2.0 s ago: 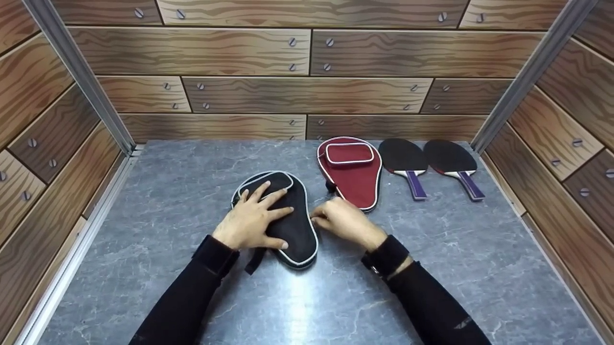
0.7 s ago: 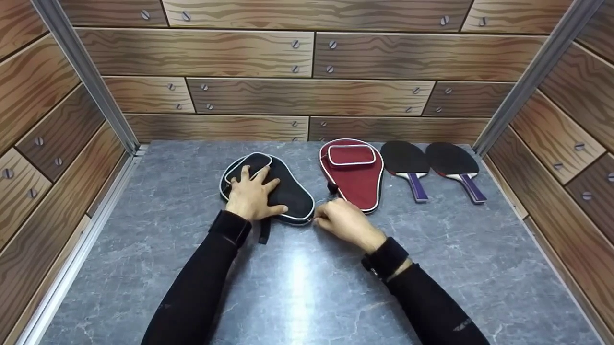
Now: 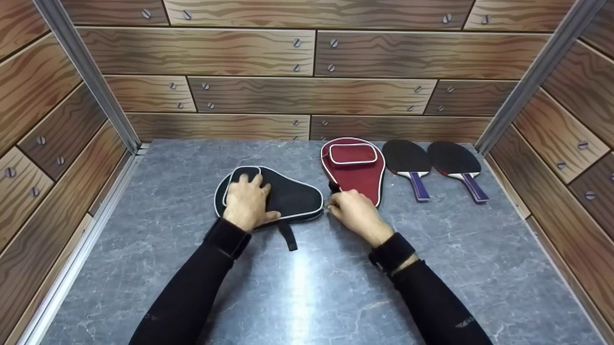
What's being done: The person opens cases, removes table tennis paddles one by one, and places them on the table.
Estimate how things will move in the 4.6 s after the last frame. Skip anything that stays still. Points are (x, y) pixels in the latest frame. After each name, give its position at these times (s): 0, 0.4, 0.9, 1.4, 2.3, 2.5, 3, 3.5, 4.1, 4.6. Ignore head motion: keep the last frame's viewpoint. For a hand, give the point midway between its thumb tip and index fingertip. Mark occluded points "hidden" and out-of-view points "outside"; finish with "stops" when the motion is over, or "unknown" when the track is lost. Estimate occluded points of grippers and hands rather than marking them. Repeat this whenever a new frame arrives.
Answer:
black paddle case with white trim: (270, 196) (270, 195) (269, 196) (274, 199) (288, 221) (289, 222) (289, 222) (286, 214) (277, 221) (271, 225)
left hand: (285, 207) (294, 207) (296, 208) (293, 214) (295, 235) (310, 237) (305, 237) (299, 234) (278, 227) (261, 227)
right hand: (339, 214) (337, 220) (322, 233) (331, 216) (337, 212) (339, 210) (343, 209) (339, 212) (331, 224) (331, 248)

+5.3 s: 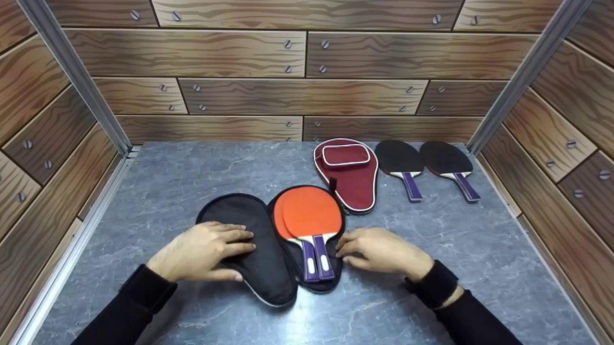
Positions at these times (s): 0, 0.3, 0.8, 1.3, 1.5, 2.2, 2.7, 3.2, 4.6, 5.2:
red paddle with purple handle: (313, 222) (313, 222) (313, 222) (313, 222) (313, 222) (317, 221) (314, 219) (307, 205) (244, 153) (209, 149)
left hand: (260, 263) (261, 269) (266, 261) (304, 261) (316, 262) (330, 264) (320, 256) (304, 231) (239, 176) (204, 167)

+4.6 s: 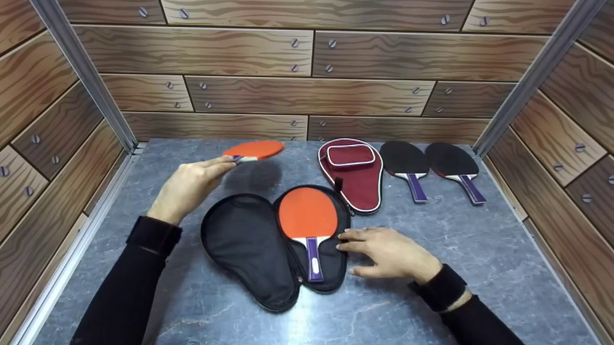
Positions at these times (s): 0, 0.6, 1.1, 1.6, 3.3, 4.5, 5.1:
red paddle with purple handle: (250, 151) (215, 147) (192, 146) (175, 154) (168, 160) stops
left hand: (244, 174) (209, 165) (189, 165) (179, 173) (184, 185) (261, 183) (299, 223)

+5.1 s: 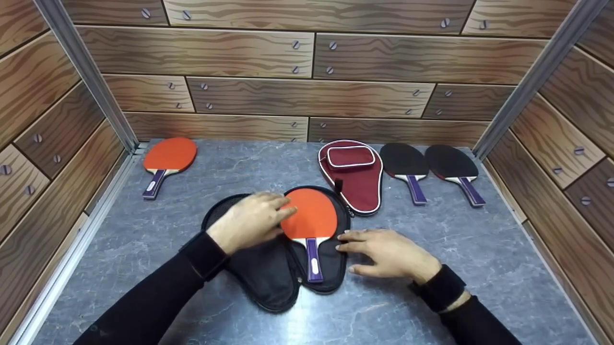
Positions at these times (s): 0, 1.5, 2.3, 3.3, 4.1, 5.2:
red paddle with purple handle: (309, 222) (307, 220) (306, 205) (303, 177) (264, 161) (219, 154)
left hand: (299, 223) (324, 272) (317, 237) (296, 186) (261, 171) (226, 174)

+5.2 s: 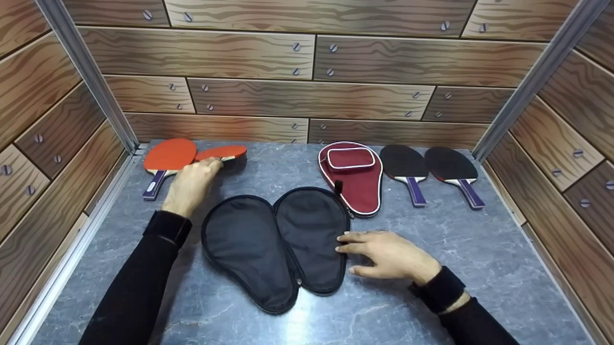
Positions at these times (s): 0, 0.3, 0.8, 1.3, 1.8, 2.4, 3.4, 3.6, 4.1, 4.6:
black paddle case with white trim: (277, 247) (277, 247) (277, 247) (277, 247) (277, 247) (277, 247) (291, 239) (294, 239) (300, 237) (303, 234)
left hand: (226, 175) (231, 182) (231, 194) (227, 202) (239, 190) (242, 206) (262, 180) (265, 183) (283, 202) (292, 199)

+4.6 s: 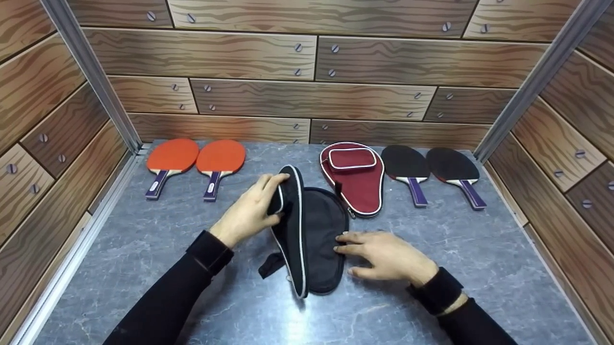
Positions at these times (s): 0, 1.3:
black paddle case with white trim: (304, 234) (287, 225)
left hand: (294, 199) (303, 207)

